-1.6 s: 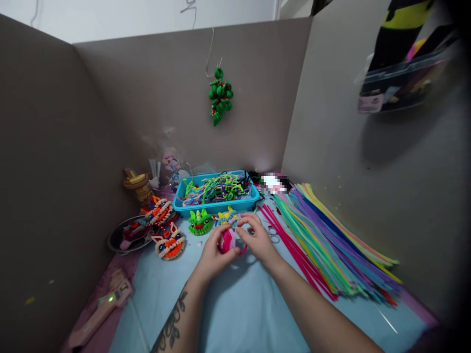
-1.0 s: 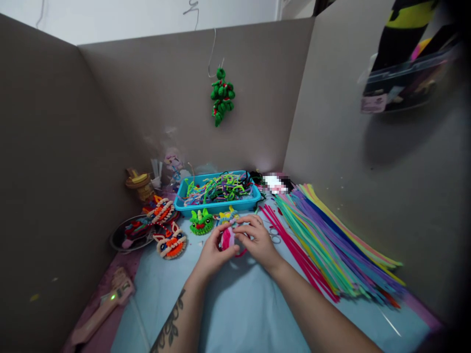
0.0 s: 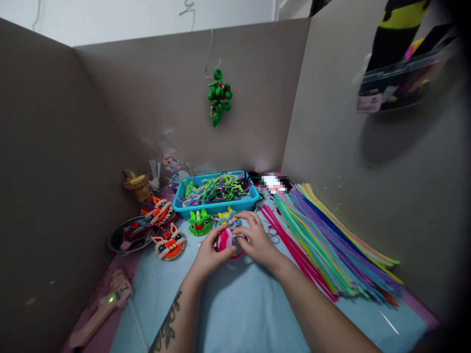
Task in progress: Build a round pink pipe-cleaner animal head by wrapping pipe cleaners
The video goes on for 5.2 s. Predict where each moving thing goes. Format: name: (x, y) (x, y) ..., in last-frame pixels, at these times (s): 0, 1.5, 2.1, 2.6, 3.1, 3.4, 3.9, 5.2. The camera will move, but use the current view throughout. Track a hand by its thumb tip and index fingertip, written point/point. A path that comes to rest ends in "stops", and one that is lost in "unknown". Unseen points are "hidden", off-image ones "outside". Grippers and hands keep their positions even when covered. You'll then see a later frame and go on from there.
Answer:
pink and lilac pipe-cleaner head: (227, 241) (224, 235) (224, 235) (220, 233) (218, 233) (227, 237) stops
left hand: (235, 248)/(229, 227) (228, 236)/(221, 221) (227, 236)/(221, 222) (225, 234)/(215, 219) (223, 235)/(216, 219) (231, 242)/(228, 224) (235, 245)/(226, 223) (233, 247)/(228, 222)
right hand: (240, 235)/(232, 236) (236, 236)/(230, 233) (239, 234)/(231, 225) (232, 237)/(228, 240) (233, 237)/(229, 241) (239, 228)/(239, 234) (233, 235)/(233, 233) (235, 233)/(235, 235)

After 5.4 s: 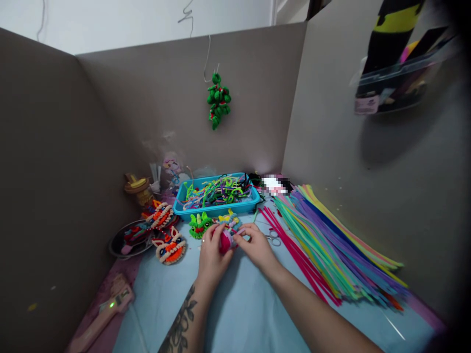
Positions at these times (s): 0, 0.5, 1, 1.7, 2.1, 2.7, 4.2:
pink and lilac pipe-cleaner head: (227, 241) (229, 244) (227, 241) (236, 254) stops
left hand: (229, 248)/(225, 223) (236, 253)/(232, 228) (237, 249)/(228, 225) (233, 242)/(234, 248) (234, 243)/(235, 248) (226, 244)/(231, 239) (223, 237)/(222, 239)
right hand: (235, 235)/(236, 238) (237, 238)/(237, 240) (236, 237)/(235, 239) (236, 239)/(234, 242) (236, 240)/(234, 243) (235, 242)/(234, 246) (238, 243)/(239, 247)

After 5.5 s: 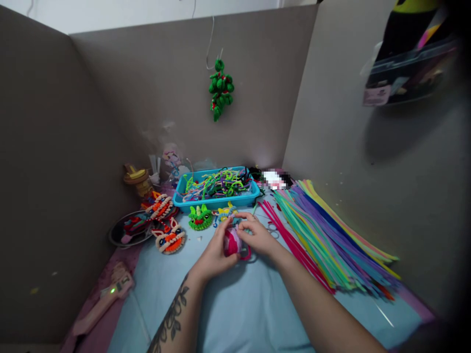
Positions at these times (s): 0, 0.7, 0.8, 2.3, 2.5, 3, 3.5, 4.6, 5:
pink and lilac pipe-cleaner head: (233, 243) (225, 232) (224, 231) (227, 231) (225, 231) (225, 238) stops
left hand: (238, 254)/(231, 218) (232, 235)/(225, 217) (234, 237)/(224, 216) (227, 233)/(222, 216) (223, 233)/(222, 215) (223, 243)/(225, 223) (221, 242)/(222, 222) (218, 236)/(220, 218) (224, 240)/(222, 215)
right hand: (237, 230)/(239, 236) (235, 228)/(234, 231) (236, 228)/(236, 232) (238, 230)/(235, 225) (237, 237)/(232, 224) (236, 240)/(235, 227) (233, 234)/(231, 235) (236, 230)/(232, 233) (235, 225)/(233, 224)

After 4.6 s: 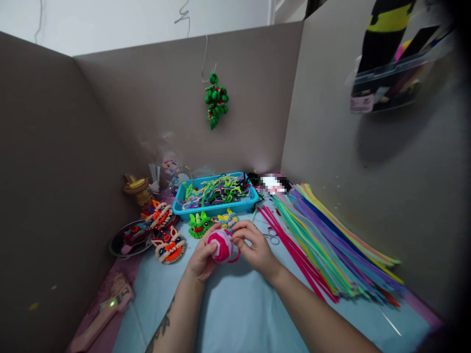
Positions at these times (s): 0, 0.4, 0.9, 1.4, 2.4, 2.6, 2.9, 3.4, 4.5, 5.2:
left hand: (217, 244)/(220, 226) (224, 248)/(222, 223) (225, 255)/(220, 224) (227, 256)/(221, 225) (217, 234)/(221, 225) (223, 240)/(224, 227) (230, 257)/(224, 236) (233, 253)/(228, 242) (230, 250)/(229, 249) (235, 253)/(231, 251)
right hand: (235, 238)/(231, 241) (234, 232)/(233, 232) (232, 244)/(235, 246) (232, 244)/(238, 245) (233, 236)/(235, 239) (236, 231)/(237, 234) (237, 233)/(233, 229) (232, 244)/(233, 242) (234, 245)/(237, 246) (237, 236)/(233, 230)

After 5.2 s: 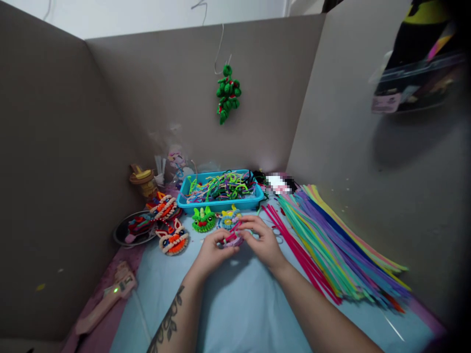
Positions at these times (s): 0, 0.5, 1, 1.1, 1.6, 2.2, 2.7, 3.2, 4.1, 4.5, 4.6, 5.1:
pink and lilac pipe-cleaner head: (233, 239) (233, 240) (232, 237) (232, 238) (234, 238) (236, 237) (229, 232) (223, 233) (225, 232) (224, 235) (221, 234) (219, 232)
left hand: (240, 248)/(235, 246) (236, 244)/(233, 234) (230, 237)/(229, 232) (232, 238)/(230, 231) (231, 235)/(229, 237) (226, 227)/(223, 222) (231, 236)/(225, 221) (222, 230)/(221, 226) (220, 237)/(223, 224) (220, 236)/(223, 226) (218, 233)/(219, 225) (224, 232)/(217, 223)
right hand: (242, 231)/(238, 226) (240, 231)/(236, 233) (236, 238)/(231, 227) (235, 238)/(232, 230) (236, 235)/(234, 228) (239, 225)/(240, 225) (251, 220)/(251, 222) (252, 219)/(254, 221) (229, 243)/(222, 240) (245, 222)/(245, 215) (238, 229)/(241, 216) (232, 235)/(236, 230)

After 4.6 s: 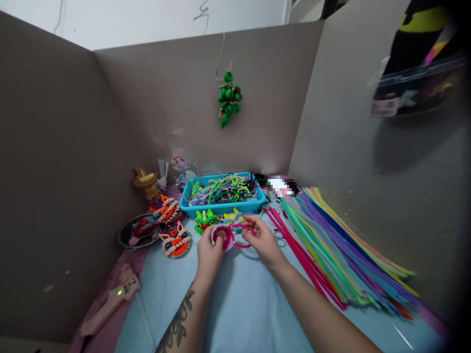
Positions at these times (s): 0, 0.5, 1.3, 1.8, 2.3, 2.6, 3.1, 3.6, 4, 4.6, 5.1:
left hand: (221, 235)/(222, 228) (227, 235)/(219, 226) (223, 235)/(216, 227) (224, 241)/(221, 230) (225, 240)/(221, 231) (223, 237)/(218, 229) (224, 237)/(218, 229) (223, 240)/(222, 230) (227, 241)/(229, 233) stops
right hand: (241, 231)/(243, 219) (234, 238)/(238, 233) (235, 242)/(230, 235) (234, 246)/(231, 250) (237, 244)/(236, 246) (233, 239)/(236, 240) (235, 238)/(237, 241) (258, 218)/(248, 229) (242, 234)/(237, 235) (244, 235)/(241, 235) (244, 230)/(243, 233)

